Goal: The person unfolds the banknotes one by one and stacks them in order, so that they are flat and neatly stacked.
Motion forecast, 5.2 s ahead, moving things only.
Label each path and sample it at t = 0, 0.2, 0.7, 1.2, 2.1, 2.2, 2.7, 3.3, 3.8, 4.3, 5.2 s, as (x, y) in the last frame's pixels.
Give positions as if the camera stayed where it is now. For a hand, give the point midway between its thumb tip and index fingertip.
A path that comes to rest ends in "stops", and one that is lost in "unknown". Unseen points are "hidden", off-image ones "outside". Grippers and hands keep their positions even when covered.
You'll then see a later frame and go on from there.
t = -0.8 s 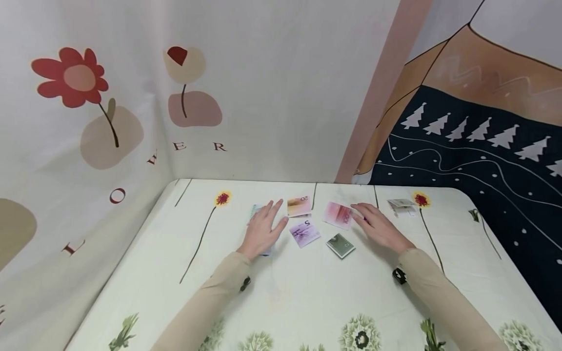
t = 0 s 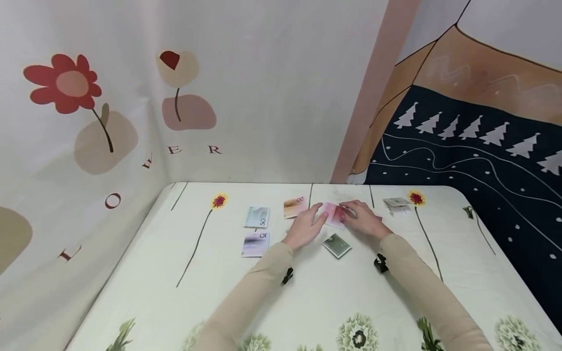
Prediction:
pink 100 banknote: (333, 214) (334, 214) (334, 214) (334, 214) (330, 214) (327, 213) (316, 216) (310, 221) (307, 226) (309, 232) (311, 240)
left hand: (316, 208) (320, 209) (320, 212) (318, 218) (309, 207) (305, 206) (296, 210) (291, 215) (295, 224) (299, 229) (286, 235)
right hand: (334, 211) (335, 212) (335, 215) (336, 215) (335, 215) (332, 215) (320, 220) (309, 227) (300, 227) (301, 229) (318, 229)

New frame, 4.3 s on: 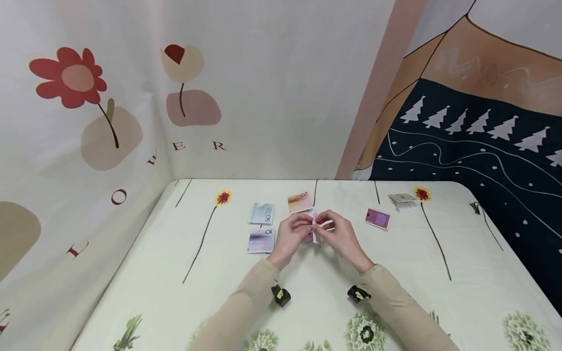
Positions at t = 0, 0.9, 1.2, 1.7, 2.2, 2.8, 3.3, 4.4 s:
pink 100 banknote: (315, 228) (317, 236) (317, 236) (311, 236) (308, 242) (306, 259) (307, 264) (306, 267)
left hand: (306, 225) (292, 231) (284, 232) (274, 233) (271, 239) (269, 258) (270, 261) (271, 262)
right hand: (307, 225) (324, 225) (331, 226) (333, 232) (329, 237) (325, 252) (325, 260) (324, 263)

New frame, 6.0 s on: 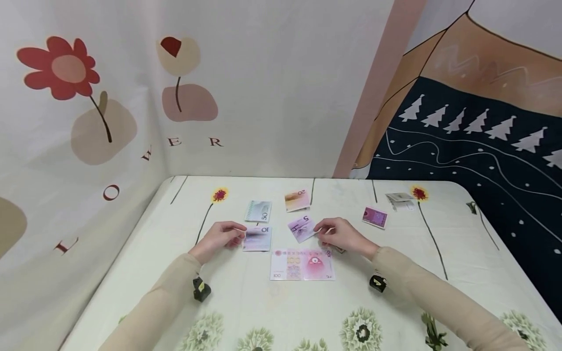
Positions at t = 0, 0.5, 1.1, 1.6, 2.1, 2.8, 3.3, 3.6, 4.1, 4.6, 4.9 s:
blue-green 50 banknote: (258, 211) (258, 211) (258, 211) (258, 211) (258, 211) (257, 211) (261, 209) (265, 206) (270, 215) (278, 218) (283, 217)
left hand: (235, 233) (227, 221) (229, 213) (231, 205) (239, 204) (244, 208) (248, 206) (252, 203) (261, 206) (272, 210) (276, 210)
right hand: (309, 236) (291, 235) (263, 222) (257, 218) (260, 219) (260, 219) (260, 219) (259, 215) (262, 215) (271, 220) (276, 219)

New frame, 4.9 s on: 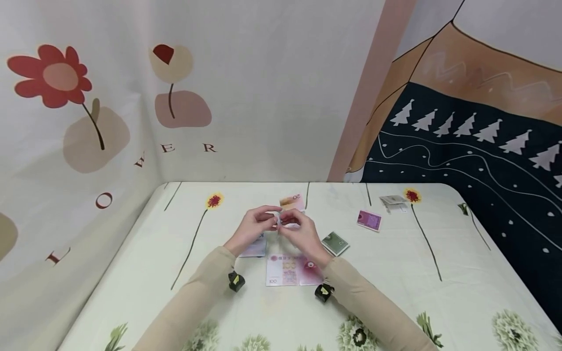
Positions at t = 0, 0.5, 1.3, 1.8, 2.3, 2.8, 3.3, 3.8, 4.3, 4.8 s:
blue-green 50 banknote: (278, 221) (286, 226) (290, 231) (292, 231) (297, 231) (297, 235) (297, 236) (297, 241) (296, 245) (295, 253)
left hand: (271, 215) (276, 219) (283, 226) (277, 223) (274, 232) (268, 236) (267, 237) (266, 241) (265, 246) (262, 251)
right hand: (271, 223) (280, 223) (284, 230) (294, 230) (306, 227) (313, 230) (316, 232) (316, 237) (316, 239) (316, 247)

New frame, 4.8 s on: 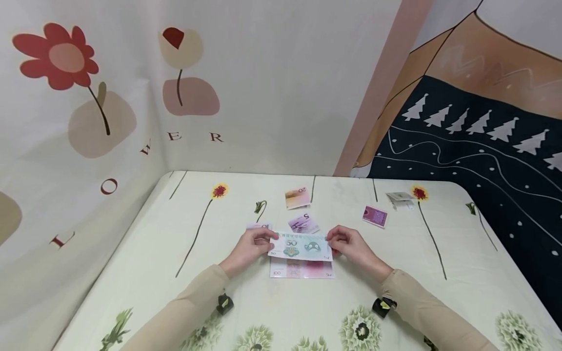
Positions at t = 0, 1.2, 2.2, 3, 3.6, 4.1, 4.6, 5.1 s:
blue-green 50 banknote: (300, 247) (302, 260) stops
left hand: (267, 244) (269, 255) (270, 255) (270, 255) (271, 255) (272, 245) (275, 225) (274, 209)
right hand: (321, 242) (321, 253) (320, 255) (320, 255) (319, 258) (326, 246) (318, 223) (306, 204)

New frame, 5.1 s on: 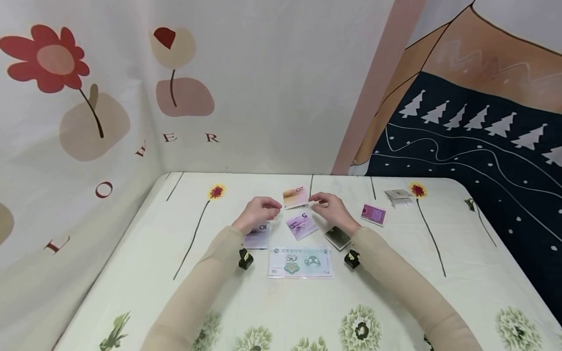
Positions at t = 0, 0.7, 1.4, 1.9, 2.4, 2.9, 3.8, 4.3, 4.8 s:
orange 20 banknote: (295, 198) (295, 199) (296, 201) (296, 202) (297, 202) (296, 201) (298, 210) (303, 219) (307, 222)
left hand: (272, 210) (278, 204) (280, 204) (280, 208) (281, 207) (278, 199) (278, 203) (283, 210) (290, 215)
right hand: (303, 203) (296, 199) (297, 201) (296, 204) (297, 203) (300, 203) (302, 204) (308, 213) (310, 217)

